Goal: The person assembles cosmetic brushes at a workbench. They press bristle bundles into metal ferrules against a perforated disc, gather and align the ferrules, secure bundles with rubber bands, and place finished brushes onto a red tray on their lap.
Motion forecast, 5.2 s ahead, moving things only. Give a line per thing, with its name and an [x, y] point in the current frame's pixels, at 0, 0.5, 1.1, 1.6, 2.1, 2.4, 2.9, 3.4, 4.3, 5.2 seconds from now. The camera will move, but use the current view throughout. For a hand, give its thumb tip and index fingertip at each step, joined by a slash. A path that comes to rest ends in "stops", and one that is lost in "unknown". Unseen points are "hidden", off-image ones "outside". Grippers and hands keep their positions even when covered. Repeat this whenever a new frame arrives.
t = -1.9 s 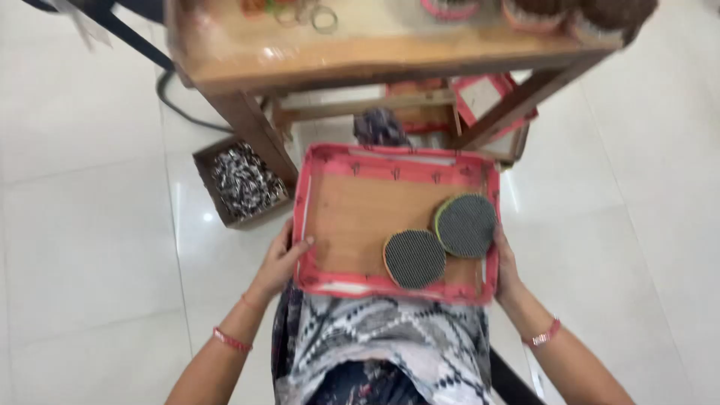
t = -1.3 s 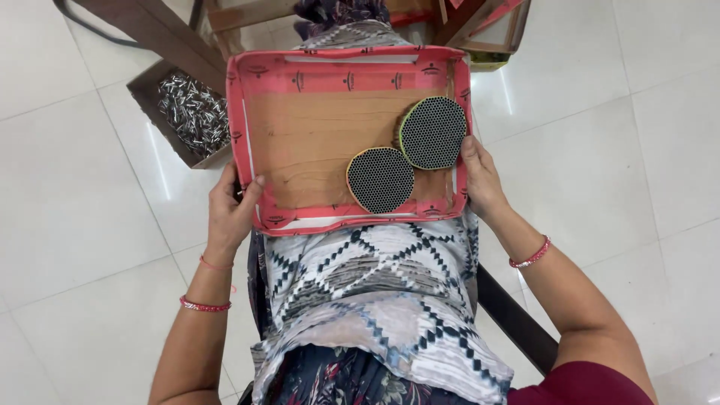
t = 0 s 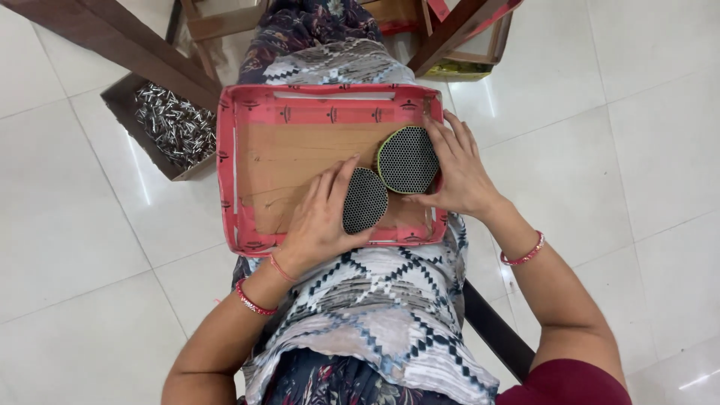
orange-banded brush bundle with honeycomb ferrule face: [360, 200] [306, 171] [286, 163] [286, 174] [318, 212] [297, 166] stops
lime-banded brush bundle with honeycomb ferrule face: [407, 160] [382, 179] [375, 196] [366, 162] [340, 140] [222, 17] outside outside outside outside
left hand: [371, 230]/[353, 154] [343, 202]/[253, 148] [330, 195]/[212, 126] [319, 200]/[225, 134] [335, 246]/[294, 173] [288, 198]/[258, 141] outside outside outside outside
right hand: [413, 201]/[429, 117] [393, 207]/[414, 144] [387, 219]/[409, 151] [365, 189]/[411, 122] [353, 181]/[398, 83] [294, 93]/outside outside outside outside [404, 63]/[417, 31]

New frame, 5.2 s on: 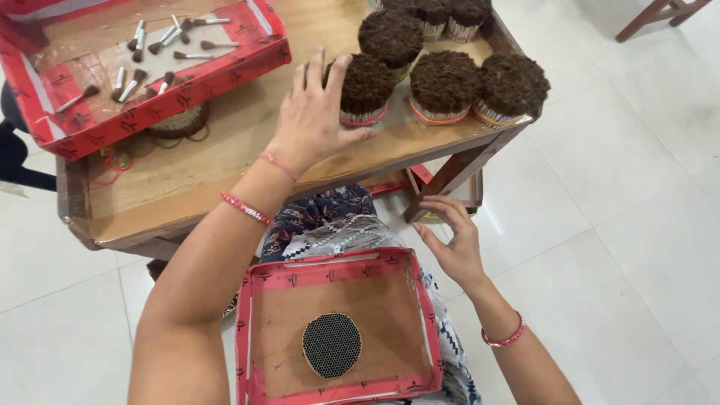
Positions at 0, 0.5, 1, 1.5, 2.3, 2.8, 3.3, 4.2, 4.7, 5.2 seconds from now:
red cardboard tray with brown base: [338, 330] [338, 330] [338, 330] [338, 330] [338, 330] [338, 330] [338, 330] [338, 330] [352, 310] [358, 305]
orange-banded brush bundle with honeycomb ferrule face: [332, 344] [332, 344] [332, 344] [332, 344] [332, 344] [332, 344] [332, 344] [365, 326] [357, 294] [357, 294]
red tray holding loose brushes: [135, 62] [135, 62] [135, 62] [135, 62] [135, 62] [135, 62] [135, 62] [135, 62] [135, 62] [163, 56]
pink-banded bundle of brown-bristled brushes: [360, 89] [346, 91] [352, 93] [366, 99] [423, 61] [431, 74] stops
orange-banded bundle of brown-bristled brushes: [443, 87] [443, 87] [416, 73] [431, 82] [497, 104] [509, 91] stops
large bundle of brown-bristled brushes: [511, 88] [486, 74] [472, 35] stops
left hand: [369, 135]/[345, 54] [365, 118]/[333, 49] [370, 119]/[335, 52] [382, 125]/[351, 57] [401, 92]/[412, 36] [364, 72]/[350, 7] [355, 231]/[362, 208] [363, 370]/[345, 309] [228, 328]/[203, 307] [110, 126]/[107, 114]
right hand: [417, 227]/[422, 204] [444, 106]/[525, 70] [396, 102]/[455, 40] [410, 118]/[478, 61] [463, 121]/[546, 96] [466, 112]/[553, 90] [445, 256]/[461, 227] [370, 379]/[364, 304] [421, 282]/[436, 248] [429, 276]/[433, 257]

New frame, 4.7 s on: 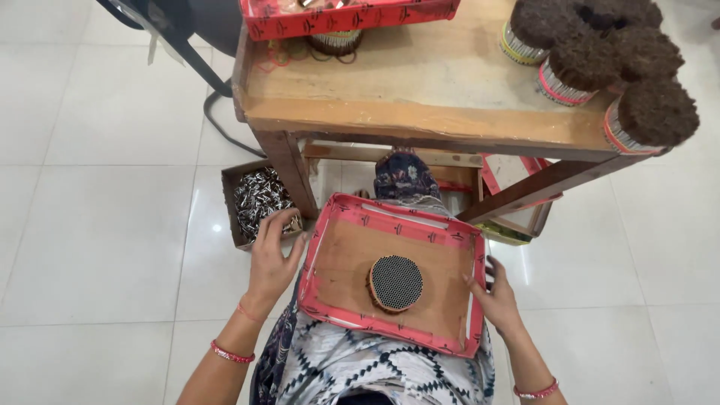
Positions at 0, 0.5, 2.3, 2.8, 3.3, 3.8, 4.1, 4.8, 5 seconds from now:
red cardboard tray with brown base: [393, 273] [394, 273] hidden [389, 264] [377, 246] [387, 226] stops
lime-banded brush bundle with honeycomb ferrule face: [335, 42] [335, 42] [335, 42] [335, 42] [335, 42] [335, 42] [331, 13] [328, 30] [326, 36]
red tray holding loose brushes: [349, 11] outside outside outside outside outside outside outside outside
left hand: [302, 232]/[292, 205] [277, 16]/[280, 4] [317, 266]/[321, 267] [291, 216]/[300, 219] [298, 241]/[298, 206] [310, 158]/[312, 140] [348, 58]/[313, 1] [292, 46]/[268, 6] [277, 63]/[256, 27]
right hand: [468, 277]/[494, 253] [471, 277]/[481, 262] unknown

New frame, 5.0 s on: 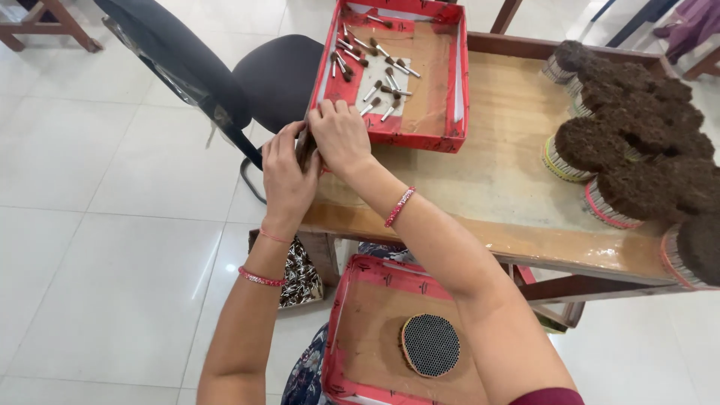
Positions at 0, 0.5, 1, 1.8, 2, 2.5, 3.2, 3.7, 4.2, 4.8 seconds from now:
red cardboard tray with brown base: [419, 341] [419, 341] [407, 303] [399, 282] stops
orange-banded brush bundle with honeycomb ferrule face: [430, 344] [430, 344] [413, 306] [493, 168] [502, 153] [503, 151] [495, 145] [493, 145] [484, 145] [506, 140]
lime-banded brush bundle with honeycomb ferrule face: [368, 138] [364, 157] hidden hidden hidden hidden hidden hidden hidden hidden
red tray holding loose brushes: [390, 72] [393, 109] [393, 109] [393, 109] [370, 29] [363, 10] [354, 32] stops
left hand: [317, 153]/[302, 123] [315, 206]/[304, 180] [418, 358]/[430, 290] [478, 170]/[463, 113] [389, 97]/[401, 68] [326, 75]/[339, 69] [465, 153]/[468, 143] [470, 154]/[478, 128] [467, 165]/[473, 123] [403, 111]/[408, 104]
right hand: [322, 128]/[321, 120] [390, 192]/[402, 159] [506, 342]/[518, 308] [483, 200]/[524, 130] [488, 180]/[536, 115] [481, 172]/[539, 107] [476, 174]/[515, 112] [470, 172]/[514, 126] [474, 176]/[501, 119] [484, 166]/[535, 107]

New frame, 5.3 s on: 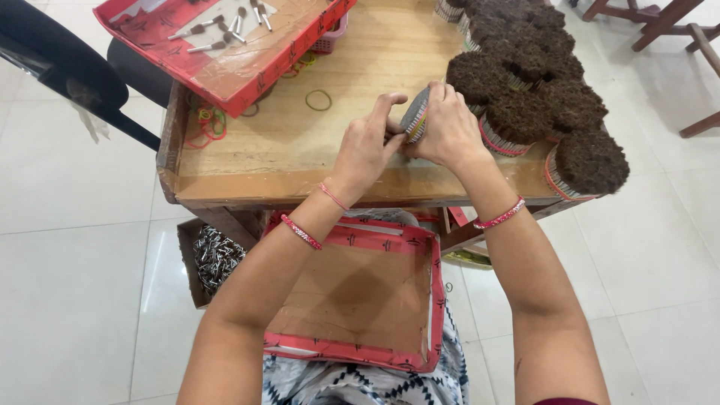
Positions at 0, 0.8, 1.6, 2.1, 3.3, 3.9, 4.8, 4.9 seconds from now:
orange-banded brush bundle with honeycomb ferrule face: [420, 117] [415, 120] [426, 115] [427, 119] [423, 117] [415, 126] [411, 129] [409, 131]
yellow rubber band: hidden hidden hidden hidden [339, 88] [335, 123] stops
left hand: [402, 136]/[403, 97] [405, 149]/[398, 91] [345, 101]/[343, 94] [406, 136]/[405, 105] [328, 82]/[332, 72] [398, 143]/[397, 109] [345, 101]/[336, 102] [345, 96]/[338, 98]
right hand: [407, 151]/[436, 86] [416, 142]/[428, 87] [410, 148]/[441, 79] [411, 149]/[445, 91] [409, 149]/[439, 83] [403, 154]/[427, 99] [405, 155]/[419, 94] [403, 155]/[419, 95]

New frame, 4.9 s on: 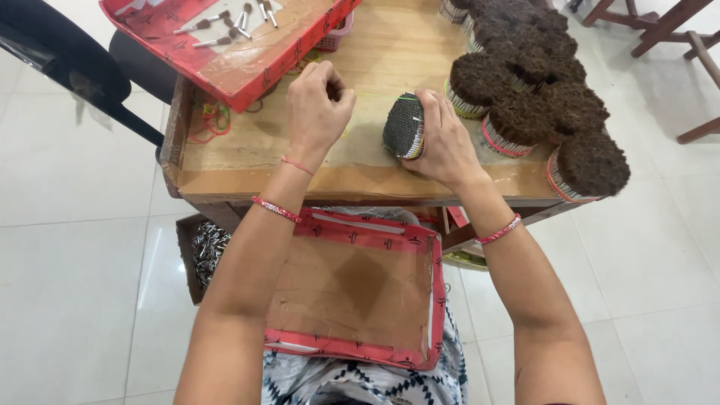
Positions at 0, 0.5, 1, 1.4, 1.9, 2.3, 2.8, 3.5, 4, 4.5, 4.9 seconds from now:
orange-banded brush bundle with honeycomb ferrule face: [408, 126] [410, 132] [414, 118] [410, 115] [398, 120] [401, 118] [399, 118] [394, 120] [390, 121] stops
light green rubber band: hidden [376, 101] [312, 117] stops
left hand: [345, 88]/[337, 90] [351, 74]/[353, 88] [377, 119]/[379, 106] [395, 133]/[393, 104] [385, 136]/[380, 86] [388, 136]/[381, 87] [385, 137]/[373, 92] [378, 87]/[375, 98] [381, 89]/[374, 89] [357, 107]/[352, 105] [364, 119]/[366, 108]
right hand: [401, 150]/[420, 90] [398, 162]/[429, 97] [402, 148]/[431, 83] [398, 151]/[425, 92] [398, 142]/[415, 90] [397, 141]/[415, 89] [393, 142]/[412, 88] [390, 151]/[399, 80] [391, 150]/[398, 81] [382, 147]/[398, 83] [381, 146]/[397, 82]

